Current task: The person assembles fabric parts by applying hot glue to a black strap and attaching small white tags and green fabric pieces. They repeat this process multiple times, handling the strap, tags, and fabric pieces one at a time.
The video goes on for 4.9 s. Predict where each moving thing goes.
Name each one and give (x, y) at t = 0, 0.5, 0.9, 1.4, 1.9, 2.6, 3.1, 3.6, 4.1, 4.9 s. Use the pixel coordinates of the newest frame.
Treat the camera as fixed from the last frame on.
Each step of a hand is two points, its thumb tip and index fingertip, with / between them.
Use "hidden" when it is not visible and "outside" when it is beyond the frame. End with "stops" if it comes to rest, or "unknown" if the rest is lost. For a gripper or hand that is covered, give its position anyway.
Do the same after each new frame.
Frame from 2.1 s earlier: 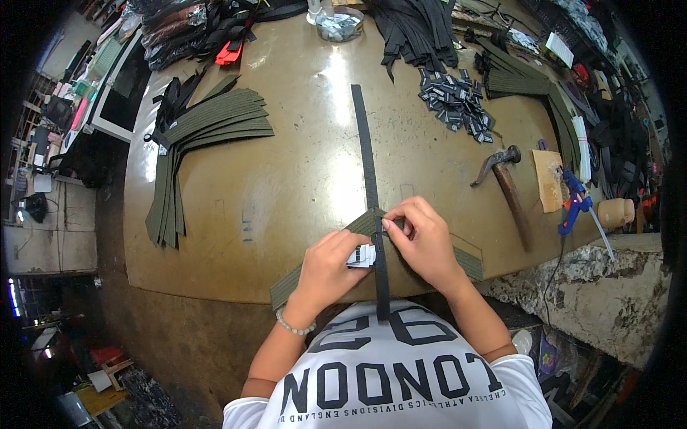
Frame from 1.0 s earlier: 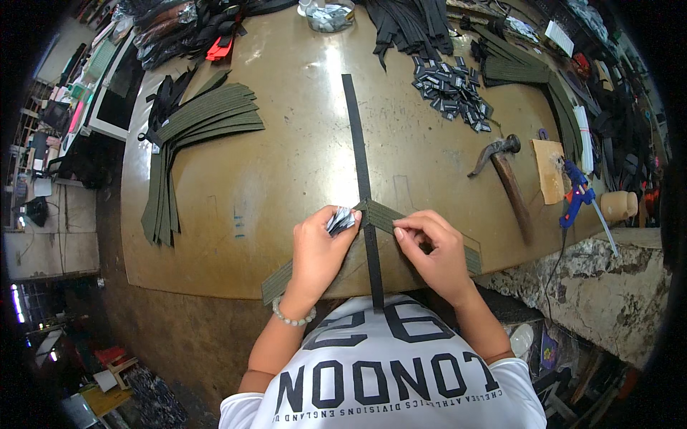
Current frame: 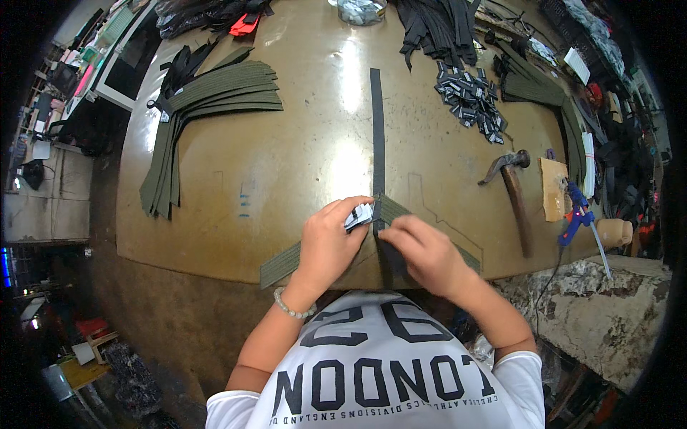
stack of white tags: (359, 217) (362, 219) (360, 220) (369, 223) (344, 229) (345, 233) (352, 221) (350, 222) (354, 233) (357, 202)
wooden-handled hammer: (514, 191) (514, 191) (514, 191) (514, 191) (514, 191) (432, 201) (492, 202) (519, 208) stops
black webbing strap: (379, 175) (380, 171) (380, 165) (378, 161) (378, 160) (381, 156) (381, 156) (380, 155) (390, 148) (400, 155)
left hand: (364, 222)/(368, 200) (367, 226)/(371, 204) (369, 221)/(369, 204) (377, 226)/(375, 199) (349, 230)/(355, 199) (349, 235)/(350, 213) (370, 217)/(352, 209) (365, 220)/(351, 205) (368, 236)/(356, 222) (380, 207)/(368, 200)
right hand: (398, 250)/(387, 232) (385, 194)/(386, 191) (382, 193)/(383, 191) (380, 183)/(393, 178) (395, 246)/(377, 220) (434, 232)/(442, 224) (498, 225)/(506, 221) (399, 242)/(386, 214) (428, 190)/(419, 188) (392, 218)/(396, 218)

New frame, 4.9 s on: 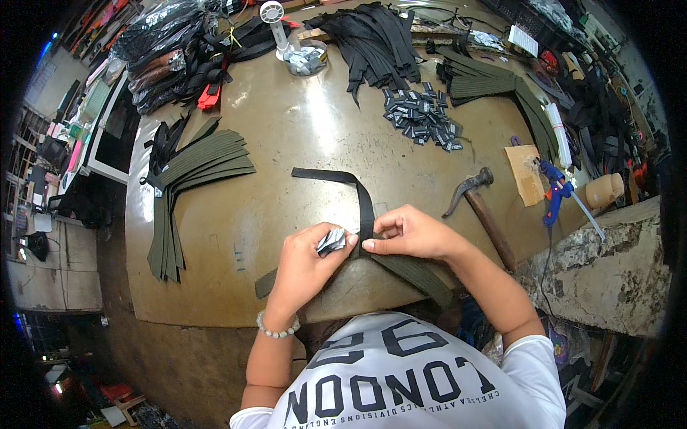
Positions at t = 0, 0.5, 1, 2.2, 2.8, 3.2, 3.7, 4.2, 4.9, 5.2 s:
stack of white tags: (332, 240) (339, 229) (353, 232) (346, 261) (347, 258) (299, 241) (331, 235) (307, 253) (327, 255) (329, 261)
blue hot glue gun: (556, 188) (556, 188) (556, 188) (400, 197) (402, 230) (541, 174) (543, 189) stops
black webbing strap: (361, 190) (357, 234) (367, 256) (365, 247) stops
green V-shaped fabric piece: (367, 249) (360, 218) stops
left hand: (352, 240)/(342, 236) (342, 237)/(334, 223) (346, 241)/(356, 212) (337, 266)/(345, 238) (337, 266)/(345, 237) (301, 228)/(322, 222) (340, 226)/(360, 225) (343, 249)/(346, 243) (360, 246)/(357, 246) (358, 251)/(354, 249)
right hand: (366, 247)/(372, 246) (363, 229)/(348, 201) (380, 251)/(369, 240) (399, 211)/(409, 190) (402, 246)/(414, 222) (546, 175)/(543, 182) (357, 264)/(361, 247) (388, 247)/(382, 237) (376, 251)/(368, 236) (373, 252)/(368, 242)

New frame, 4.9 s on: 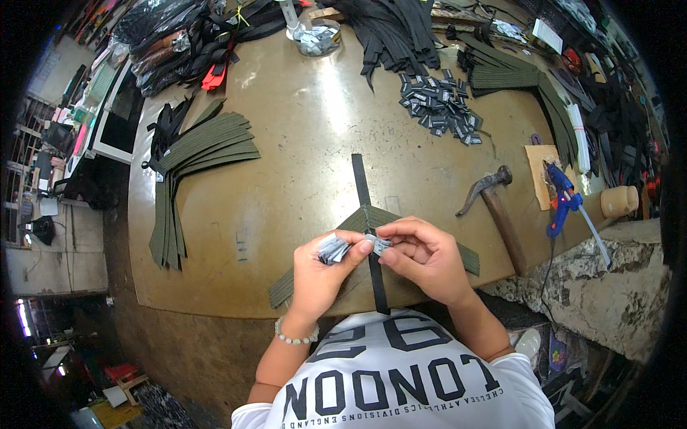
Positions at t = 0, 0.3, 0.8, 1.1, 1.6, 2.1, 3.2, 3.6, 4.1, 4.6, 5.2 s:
stack of white tags: (333, 250) (334, 256) (348, 242) (353, 221) (340, 214) (351, 239) (368, 234) (362, 233) (323, 241) (338, 238) (373, 208)
wooden-handled hammer: (498, 210) (498, 210) (498, 210) (498, 210) (498, 210) (498, 210) (498, 210) (498, 210) (493, 207) (384, 228) (520, 198)
black webbing strap: (370, 230) (370, 230) (370, 230) (370, 230) (370, 230) (370, 230) (354, 166) (353, 174) (352, 162) (352, 162) (358, 150)
green V-shaped fabric piece: (367, 216) (367, 216) (367, 216) (367, 216) (367, 216) (367, 216) (370, 217) (367, 219) (364, 223) (364, 223) (382, 213)
single white tag: (378, 245) (373, 244) (373, 232) (373, 220) (371, 218) (371, 218) (372, 224) (372, 224) (372, 224) (372, 224) hidden
left hand: (368, 242)/(365, 242) (366, 247)/(361, 244) (366, 237)/(356, 235) (364, 225)/(352, 222) (360, 214)/(339, 214) (361, 244)/(356, 231) (361, 243)/(367, 202) (356, 244)/(362, 202) (326, 245)/(324, 218) (336, 246)/(333, 226) (379, 217)/(360, 205)
right hand: (385, 250)/(377, 233) (381, 250)/(376, 239) (380, 234)/(385, 234) (376, 222)/(389, 227) (372, 220)/(388, 226) (372, 220)/(386, 226) (393, 149)/(387, 123) (395, 246)/(379, 223) (493, 217)/(506, 214) (390, 248)/(407, 244) (535, 180)/(517, 189)

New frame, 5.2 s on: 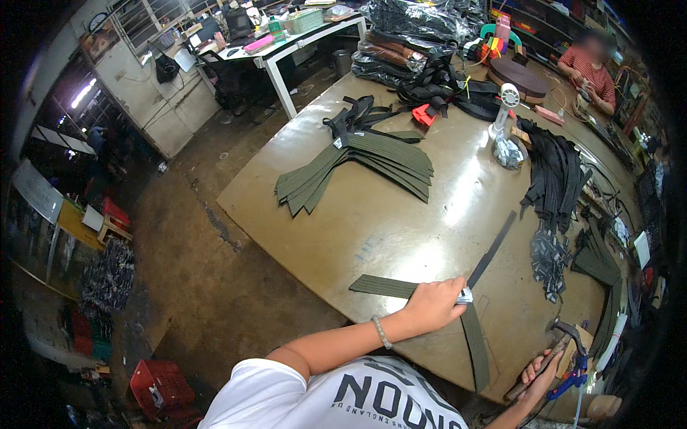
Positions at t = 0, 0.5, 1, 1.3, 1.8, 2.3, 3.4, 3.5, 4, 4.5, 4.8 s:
stack of white tags: (464, 296) (461, 301) (457, 298) (441, 295) (428, 297) (358, 119) (478, 265) (457, 290) (497, 250) (452, 309) (454, 319)
wooden-handled hammer: (549, 357) (550, 348) (542, 356) (546, 350) (543, 353) (546, 355) (555, 344) stops
black webbing strap: (491, 252) (490, 255) (493, 252) (487, 260) (488, 260) (388, 105) (398, 120) hidden hidden hidden hidden
green V-shaped fabric piece: (466, 304) (468, 309) (465, 309) (456, 306) (452, 302) (414, 125) (386, 144) hidden hidden hidden hidden
single white tag: hidden hidden hidden (459, 300) (467, 306) (431, 129) hidden hidden hidden hidden hidden
black webbing strap: hidden hidden hidden hidden hidden hidden (539, 225) (539, 225) (523, 213) (516, 252) (508, 261)
left hand: (462, 305)/(458, 288) (460, 312)/(460, 293) (455, 306)/(459, 291) (445, 303)/(447, 293) (431, 307)/(433, 290) (369, 130)/(370, 121) (471, 259)/(486, 251) (451, 281)/(468, 276) (485, 250)/(488, 240) (446, 304)/(471, 296) (454, 307)/(468, 305)
right hand: (565, 352)/(549, 352) (564, 341)/(546, 341) (558, 352)/(545, 349) (554, 353)/(541, 351) (552, 352)/(541, 351) (550, 355)/(540, 355) (511, 309)/(504, 302) (487, 286)/(465, 289) (486, 279)/(473, 283) (481, 279)/(461, 281) (503, 243)/(491, 248)

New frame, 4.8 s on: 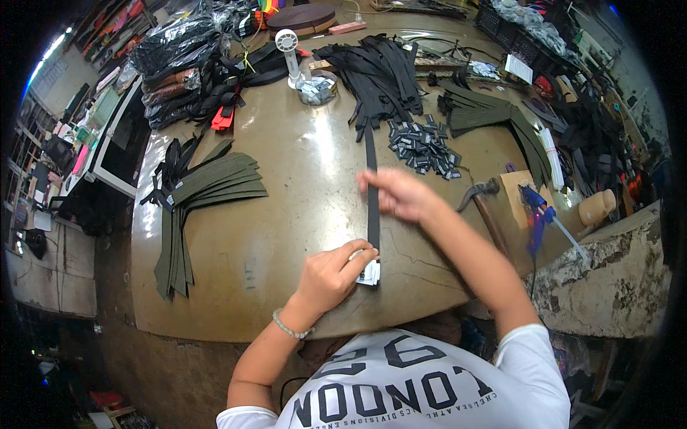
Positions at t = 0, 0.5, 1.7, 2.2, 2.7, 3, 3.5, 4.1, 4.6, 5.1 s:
stack of white tags: (369, 272) (364, 323) (364, 313) (370, 342) (372, 340) (371, 339) stops
blue hot glue gun: (538, 213) (538, 213) (538, 213) (541, 212) (465, 218) (414, 236) (404, 231) (549, 217) stops
black webbing strap: (372, 188) (371, 210) (361, 232) stops
green V-shaped fabric piece: hidden hidden hidden hidden hidden hidden hidden hidden (511, 112) (506, 63)
left hand: (361, 263)/(370, 252) (353, 316)/(368, 302) (375, 316)/(374, 291) (377, 336)/(381, 314) (379, 335)/(378, 322) (373, 339)/(378, 320) (381, 333)/(377, 322) stops
right hand: (366, 169)/(358, 182) (362, 114)/(361, 112) (361, 213)/(356, 191) (543, 233)/(543, 231) (463, 233)/(475, 200) (411, 251)/(419, 220) (400, 243)/(407, 219) (531, 233)/(538, 244) (509, 125)/(518, 119) (505, 75)/(517, 66)

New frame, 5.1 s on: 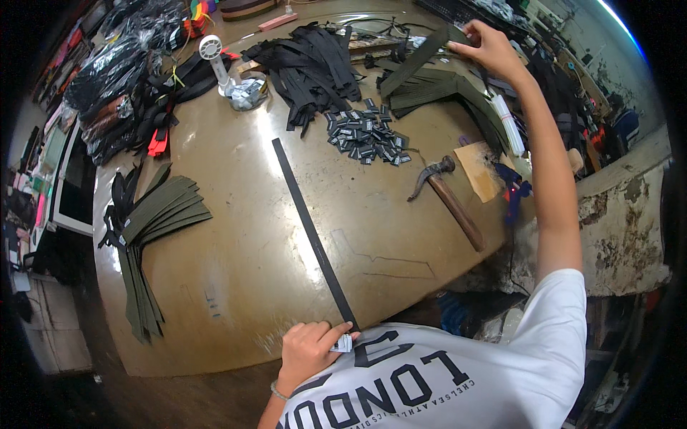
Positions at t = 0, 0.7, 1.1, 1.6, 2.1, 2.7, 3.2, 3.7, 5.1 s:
stack of white tags: (342, 343) (354, 342) (356, 341) (354, 343) (352, 343) (350, 343) (348, 316) (325, 298) (318, 280)
green V-shaped fabric piece: (449, 33) (335, 281) (342, 307) (345, 255) (325, 249) (321, 250) stops
left hand: (356, 337)/(346, 328) (351, 337)/(352, 326) (347, 338)/(352, 327) (346, 338)/(352, 326) (345, 338)/(352, 324) (345, 341)/(352, 324) (347, 321)/(343, 308) (318, 301)/(323, 273) (316, 282)/(312, 261)
right hand: (448, 45)/(461, 34) (356, 286)/(348, 278) (360, 311)/(354, 306) (355, 259)/(347, 244) (336, 253)/(331, 237) (331, 254)/(328, 250) (335, 252)/(329, 247) (337, 254)/(327, 249) (492, 423)/(482, 421)

